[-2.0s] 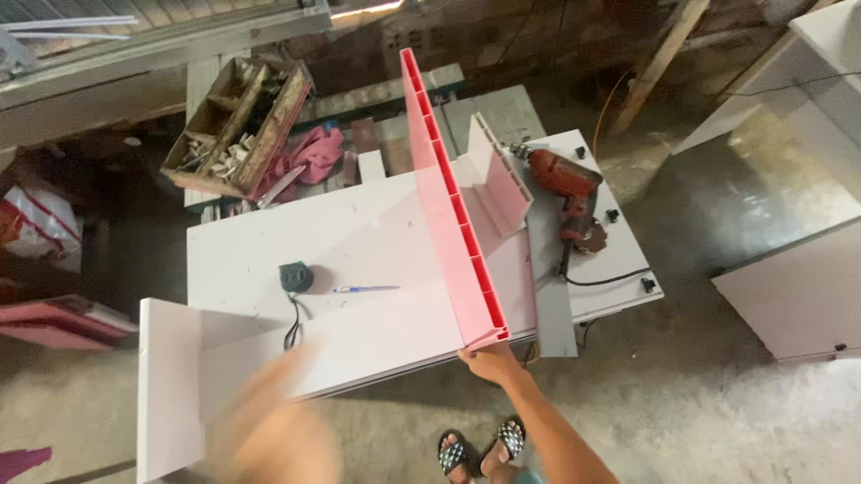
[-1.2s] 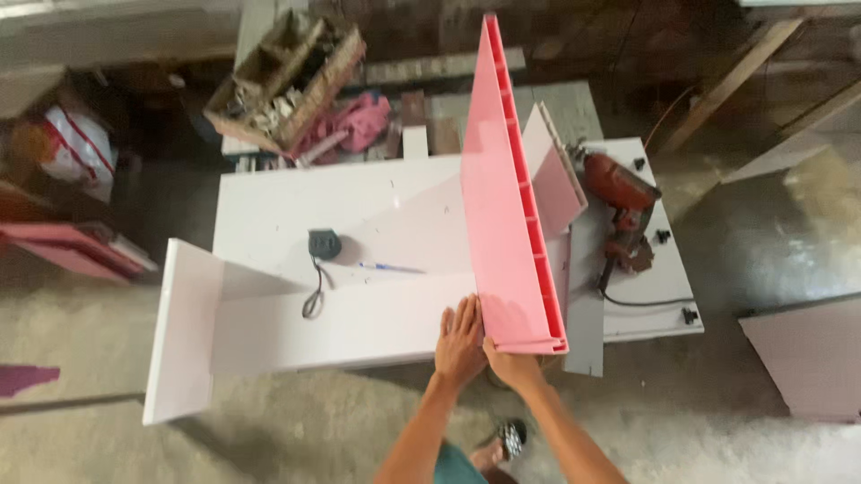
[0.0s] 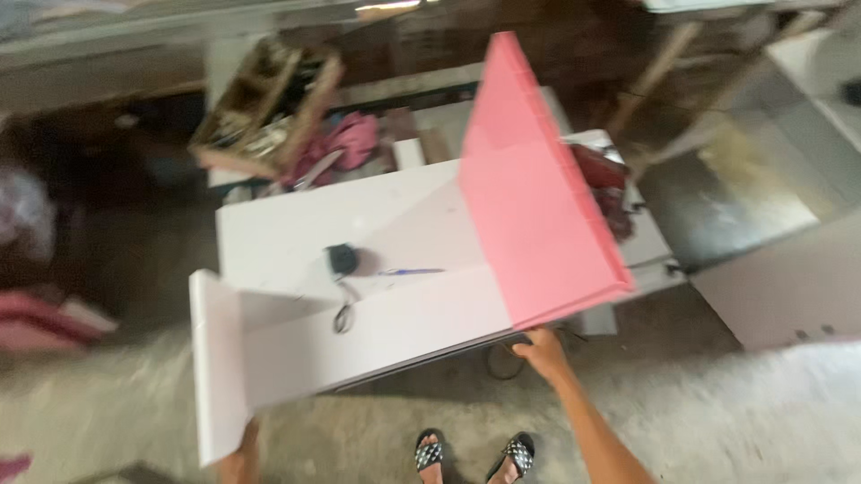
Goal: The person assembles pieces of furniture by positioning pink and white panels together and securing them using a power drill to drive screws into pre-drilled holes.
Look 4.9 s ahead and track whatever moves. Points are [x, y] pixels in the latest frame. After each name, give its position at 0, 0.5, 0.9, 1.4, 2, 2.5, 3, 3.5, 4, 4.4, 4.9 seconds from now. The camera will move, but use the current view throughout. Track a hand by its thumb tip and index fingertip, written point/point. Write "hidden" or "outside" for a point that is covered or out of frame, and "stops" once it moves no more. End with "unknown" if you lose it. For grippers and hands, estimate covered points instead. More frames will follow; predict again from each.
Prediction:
pink square panel: [535, 202] [523, 202] [516, 185] [486, 166] [380, 288] [351, 264] stops
red and black power drill: [601, 175] [601, 175] [601, 175] [605, 173] [681, 184] [666, 320] [597, 332] [585, 333] [564, 303] [555, 314] [563, 320]
long white panel strip: [377, 339] [395, 330] [395, 330] [395, 330] [395, 330] [395, 330] [395, 330] [472, 289] [469, 280] [460, 283] [468, 287]
right hand: [514, 348]/[517, 333] [632, 292]/[641, 250] [631, 233]/[645, 229] [589, 196]/[616, 197] [684, 216]/[663, 214] [680, 359]/[643, 331] [608, 361]/[586, 336] [590, 372]/[575, 335] [576, 340]/[558, 308] [587, 354]/[572, 323] [586, 352]/[579, 328]

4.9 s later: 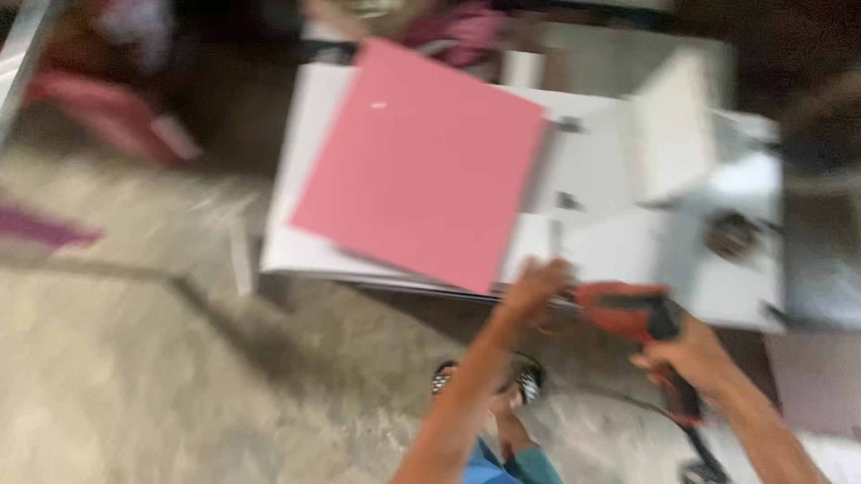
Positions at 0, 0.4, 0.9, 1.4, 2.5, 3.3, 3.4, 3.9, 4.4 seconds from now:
red and black power drill: [632, 315] [636, 322] [641, 322] [625, 290] [637, 297] [696, 310] [684, 306] [651, 294] [637, 292]
left hand: [546, 295]/[570, 276] [533, 301]/[558, 280] [537, 300]/[560, 280] [534, 298]/[556, 280] [550, 291]/[552, 288] [553, 253]/[563, 247] [552, 276]/[561, 270] [540, 298]/[550, 282] [542, 297]/[552, 281]
right hand: [635, 357]/[639, 330] [628, 368]/[633, 341] [637, 369]/[631, 321] [596, 318]/[620, 274] [627, 332]/[644, 281] [672, 350]/[682, 314] [660, 343]/[671, 311] [642, 331]/[647, 297] [622, 335]/[630, 292]

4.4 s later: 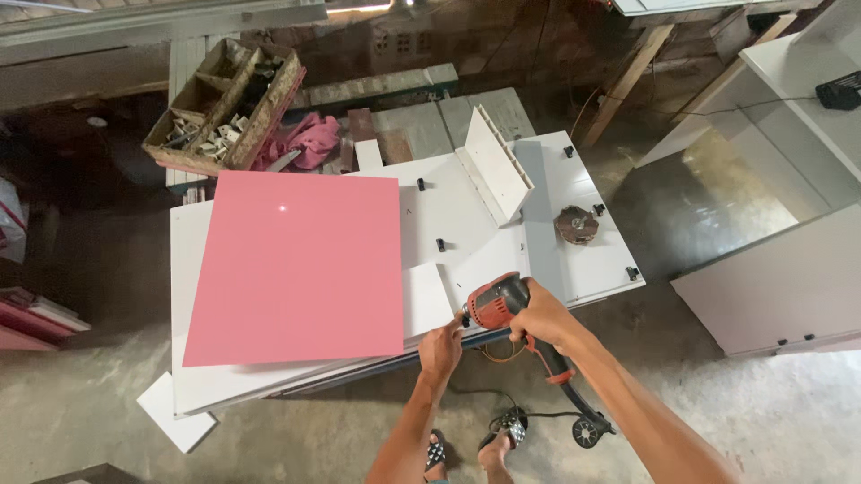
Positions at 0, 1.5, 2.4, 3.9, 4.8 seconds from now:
red and black power drill: [502, 302] [505, 299] [497, 289] [599, 337] [537, 313]
right hand: [510, 342]/[508, 303] [516, 330]/[515, 297] [512, 315]/[510, 287] [603, 359]/[596, 336] [555, 338]/[538, 306]

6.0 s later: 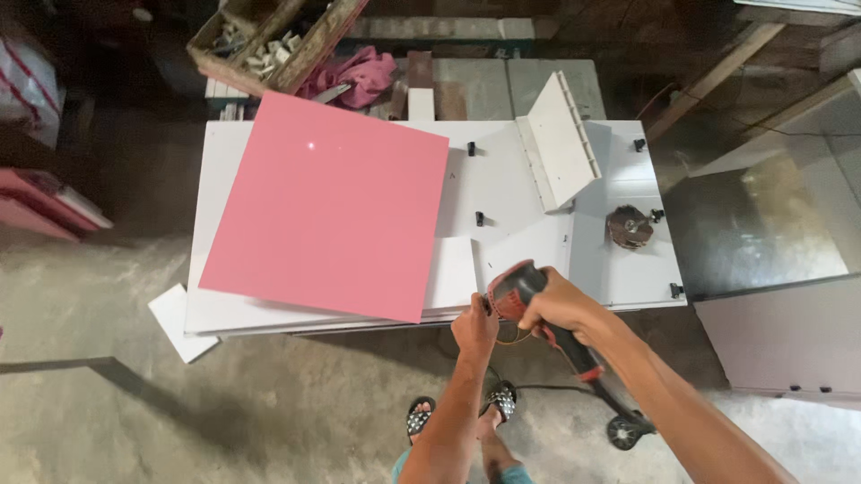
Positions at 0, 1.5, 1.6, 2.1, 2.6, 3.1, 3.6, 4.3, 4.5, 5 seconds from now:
red and black power drill: [521, 293] [522, 286] [520, 286] [525, 287] [527, 290] [533, 292] [537, 291] [557, 299] [563, 306] [586, 310]
left hand: [490, 304]/[481, 305] [475, 302]/[484, 292] [475, 302]/[484, 294] [485, 297]/[477, 304] [482, 300]/[475, 302] [483, 301]/[479, 302] [485, 302]/[488, 297] [485, 307]/[485, 284] [489, 305]/[488, 297] [498, 303]/[486, 303]
right hand: [526, 329]/[533, 289] [525, 322]/[532, 292] [520, 321]/[527, 290] [529, 319]/[534, 293] [530, 328]/[534, 295] [537, 330]/[537, 299] [546, 333]/[543, 296] [562, 339]/[559, 301] [570, 349]/[565, 311] [595, 355]/[587, 310]

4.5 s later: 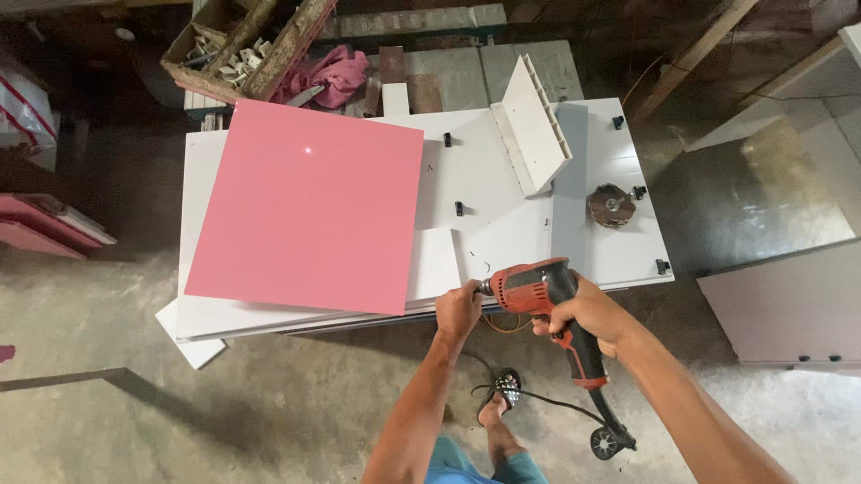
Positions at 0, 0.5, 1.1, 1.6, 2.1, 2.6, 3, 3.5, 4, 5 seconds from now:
red and black power drill: [538, 289] [562, 291] [591, 285] [649, 330] [659, 382] [608, 365] [599, 350] [603, 375] [603, 372] [554, 308]
left hand: [479, 295]/[477, 287] [487, 293]/[474, 293] [488, 285]/[466, 284] [451, 269]/[451, 270] [475, 235]/[479, 230] [489, 283]/[485, 273] [480, 284]/[477, 279] [475, 288]/[471, 278] [476, 289]/[474, 282] [475, 292]/[475, 283]
right hand: [546, 331]/[542, 294] [571, 335]/[563, 291] [614, 325]/[584, 301] [672, 368]/[635, 340] [674, 418]/[633, 394] [619, 409]/[594, 379] [612, 396]/[591, 366] [617, 422]/[598, 383] [614, 409]/[594, 374] [562, 352]/[554, 321]

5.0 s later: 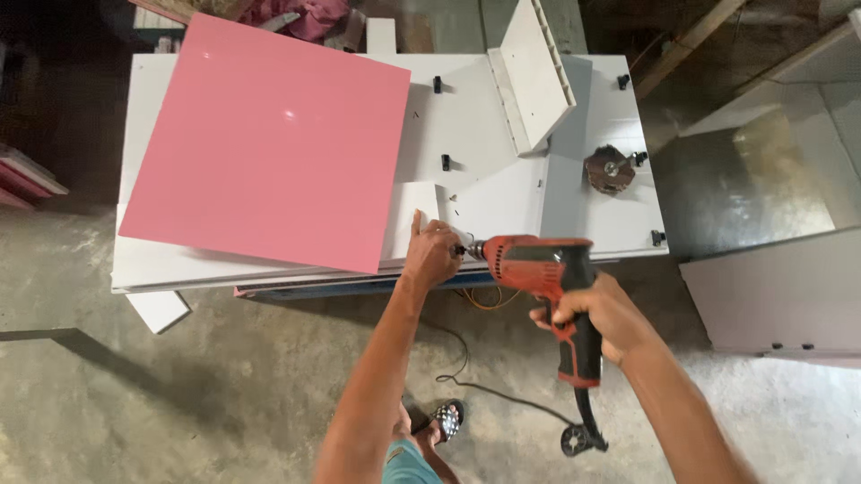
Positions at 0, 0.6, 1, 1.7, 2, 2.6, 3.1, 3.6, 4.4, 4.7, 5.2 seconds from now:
red and black power drill: [545, 269] [532, 253] [517, 243] [513, 227] [505, 231] [507, 226] [509, 226] [523, 230] [516, 232] [506, 224] [508, 220]
right hand: [551, 317]/[543, 284] [537, 299]/[527, 271] [529, 291]/[525, 265] [525, 272]/[521, 236] [524, 275]/[516, 224] [533, 274]/[519, 219] [540, 275]/[521, 216] [553, 275]/[530, 229] [540, 275]/[528, 230] [533, 276]/[518, 217] [542, 265]/[526, 201]

